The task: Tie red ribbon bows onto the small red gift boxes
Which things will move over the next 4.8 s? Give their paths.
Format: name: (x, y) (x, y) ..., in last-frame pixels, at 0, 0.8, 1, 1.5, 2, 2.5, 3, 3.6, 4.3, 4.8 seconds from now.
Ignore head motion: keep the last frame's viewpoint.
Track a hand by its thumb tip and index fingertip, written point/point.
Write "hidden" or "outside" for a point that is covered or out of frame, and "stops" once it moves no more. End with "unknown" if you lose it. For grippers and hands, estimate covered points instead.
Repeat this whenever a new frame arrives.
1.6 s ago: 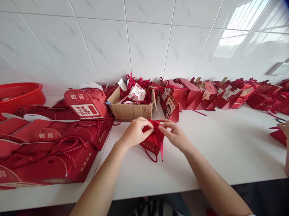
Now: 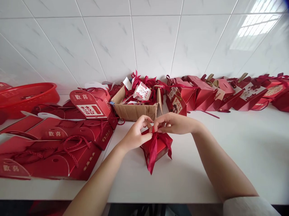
red satin ribbon: (156, 138) (158, 141) (158, 141) (159, 142) (160, 142) (161, 143) (162, 141) (163, 139) (162, 137) (161, 137)
left hand: (151, 134)/(152, 124) (150, 133)/(151, 127) (150, 134)/(154, 133) (154, 137)/(153, 137) (155, 133)/(148, 137) (155, 132)/(152, 139) (159, 134)/(149, 136) (161, 136)/(148, 138) (161, 135)/(147, 138) (156, 129)/(160, 135)
right hand: (160, 131)/(155, 135) (169, 131)/(154, 145) (169, 131)/(154, 145) (168, 132)/(154, 145) (169, 133)/(155, 145) (170, 134)/(156, 146) (164, 135)/(158, 144) (167, 130)/(163, 136) (169, 127)/(170, 123) (167, 131)/(163, 130)

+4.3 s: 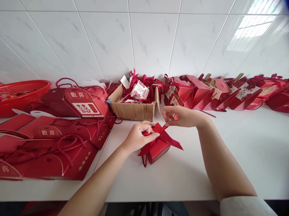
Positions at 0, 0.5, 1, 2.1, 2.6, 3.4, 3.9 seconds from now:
small red gift box with cord handle: (156, 146) (156, 146) (152, 153) (151, 150) (150, 150) (156, 146) (156, 147)
red satin ribbon: (159, 136) (157, 136) (145, 145) (153, 138) (152, 138) (158, 138) (158, 136)
left hand: (158, 134)/(144, 136) (153, 127)/(157, 133) (154, 128)/(151, 134) (159, 136)/(154, 136) (158, 135)/(153, 135) (160, 135)/(154, 135) (158, 136)/(150, 137)
right hand: (166, 125)/(167, 121) (164, 129)/(160, 128) (157, 140)/(158, 148) (165, 154)/(163, 165) (163, 158)/(158, 170) (162, 132)/(168, 133) (162, 124)/(165, 126)

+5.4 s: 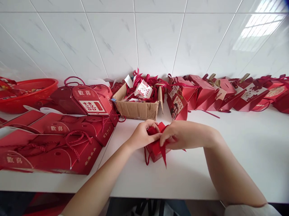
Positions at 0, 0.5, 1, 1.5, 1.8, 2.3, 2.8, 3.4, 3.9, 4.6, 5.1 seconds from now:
red satin ribbon: (159, 139) (162, 136) (163, 134) (163, 134) (161, 134) (158, 137) (159, 140) (161, 136) (165, 139) stops
left hand: (163, 136)/(157, 134) (164, 135)/(158, 134) (163, 136)/(153, 136) (163, 133)/(155, 134) (156, 123)/(159, 131) (156, 124)/(157, 131) (157, 125)/(151, 133) (159, 128)/(150, 132) (166, 139)/(155, 139) (165, 143)/(153, 138) (165, 133)/(158, 140)
right hand: (170, 145)/(163, 150) (168, 133)/(169, 131) (167, 125)/(173, 126) (168, 125)/(170, 125) (162, 126)/(163, 127) (155, 139)/(161, 138) (158, 141)/(162, 140) (170, 132)/(167, 127) (175, 130)/(173, 135) (176, 130)/(165, 129) (178, 126)/(176, 134)

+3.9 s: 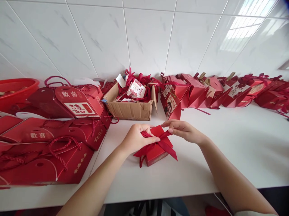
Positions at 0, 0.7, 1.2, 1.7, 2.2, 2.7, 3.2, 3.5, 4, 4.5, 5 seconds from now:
red satin ribbon: (160, 140) (159, 141) (158, 140) (157, 142) (161, 141) (161, 142) (157, 143) (156, 143) (156, 143) (155, 144) (158, 141)
left hand: (161, 139)/(150, 141) (160, 144)/(147, 139) (159, 133)/(152, 141) (149, 120)/(142, 137) (158, 141)/(156, 143) (157, 143)/(155, 145) (131, 125)/(129, 133) (138, 149)/(136, 165) (148, 163)/(147, 178) (145, 173)/(141, 189) (132, 166)/(136, 180)
right hand: (170, 130)/(167, 135) (170, 130)/(160, 129) (172, 125)/(170, 133) (177, 151)/(182, 161) (176, 158)/(177, 167) (180, 163)/(181, 172) (184, 126)/(186, 132) (159, 142)/(157, 140) (158, 143)/(158, 144) (157, 144)/(157, 144) (174, 134)/(169, 127)

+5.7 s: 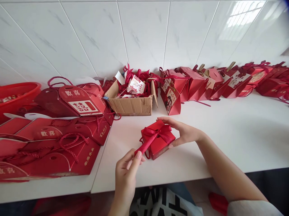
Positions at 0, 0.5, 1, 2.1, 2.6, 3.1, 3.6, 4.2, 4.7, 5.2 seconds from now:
small red gift box with cord handle: (158, 141) (157, 140) (157, 140) (162, 141) (219, 111) (229, 102) stops
red satin ribbon: (157, 133) (156, 131) (157, 133) (165, 134) (226, 105) (237, 92) hidden hidden hidden hidden
red gift box with double-happiness label: (83, 100) (83, 100) (83, 100) (83, 100) (83, 100) (83, 100) (83, 100) (83, 100) (81, 102) (111, 116)
left hand: (141, 152)/(143, 163) (145, 160)/(150, 176) (139, 157)/(145, 172) (139, 162)/(135, 175) (140, 161)/(137, 174) (141, 161)/(139, 172) (140, 164)/(140, 175) (84, 108)/(70, 102) (94, 101)/(63, 91) unknown
right hand: (171, 148)/(158, 119) (167, 147)/(157, 121) (174, 141)/(158, 120) (173, 154)/(163, 132) (216, 121)/(224, 114) (214, 121)/(222, 118) (170, 153)/(167, 134) (137, 143)/(135, 135) (141, 129)/(141, 130) (141, 130)/(140, 130)

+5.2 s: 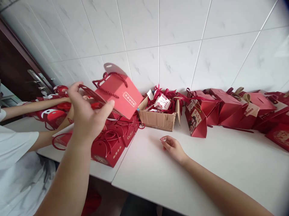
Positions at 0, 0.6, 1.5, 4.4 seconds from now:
red gift box with double-happiness label: (141, 122) (164, 142) (170, 145) (166, 140)
right hand: (162, 141)/(161, 141) (176, 126)/(174, 128) (172, 137)/(170, 140) (208, 120)/(207, 114)

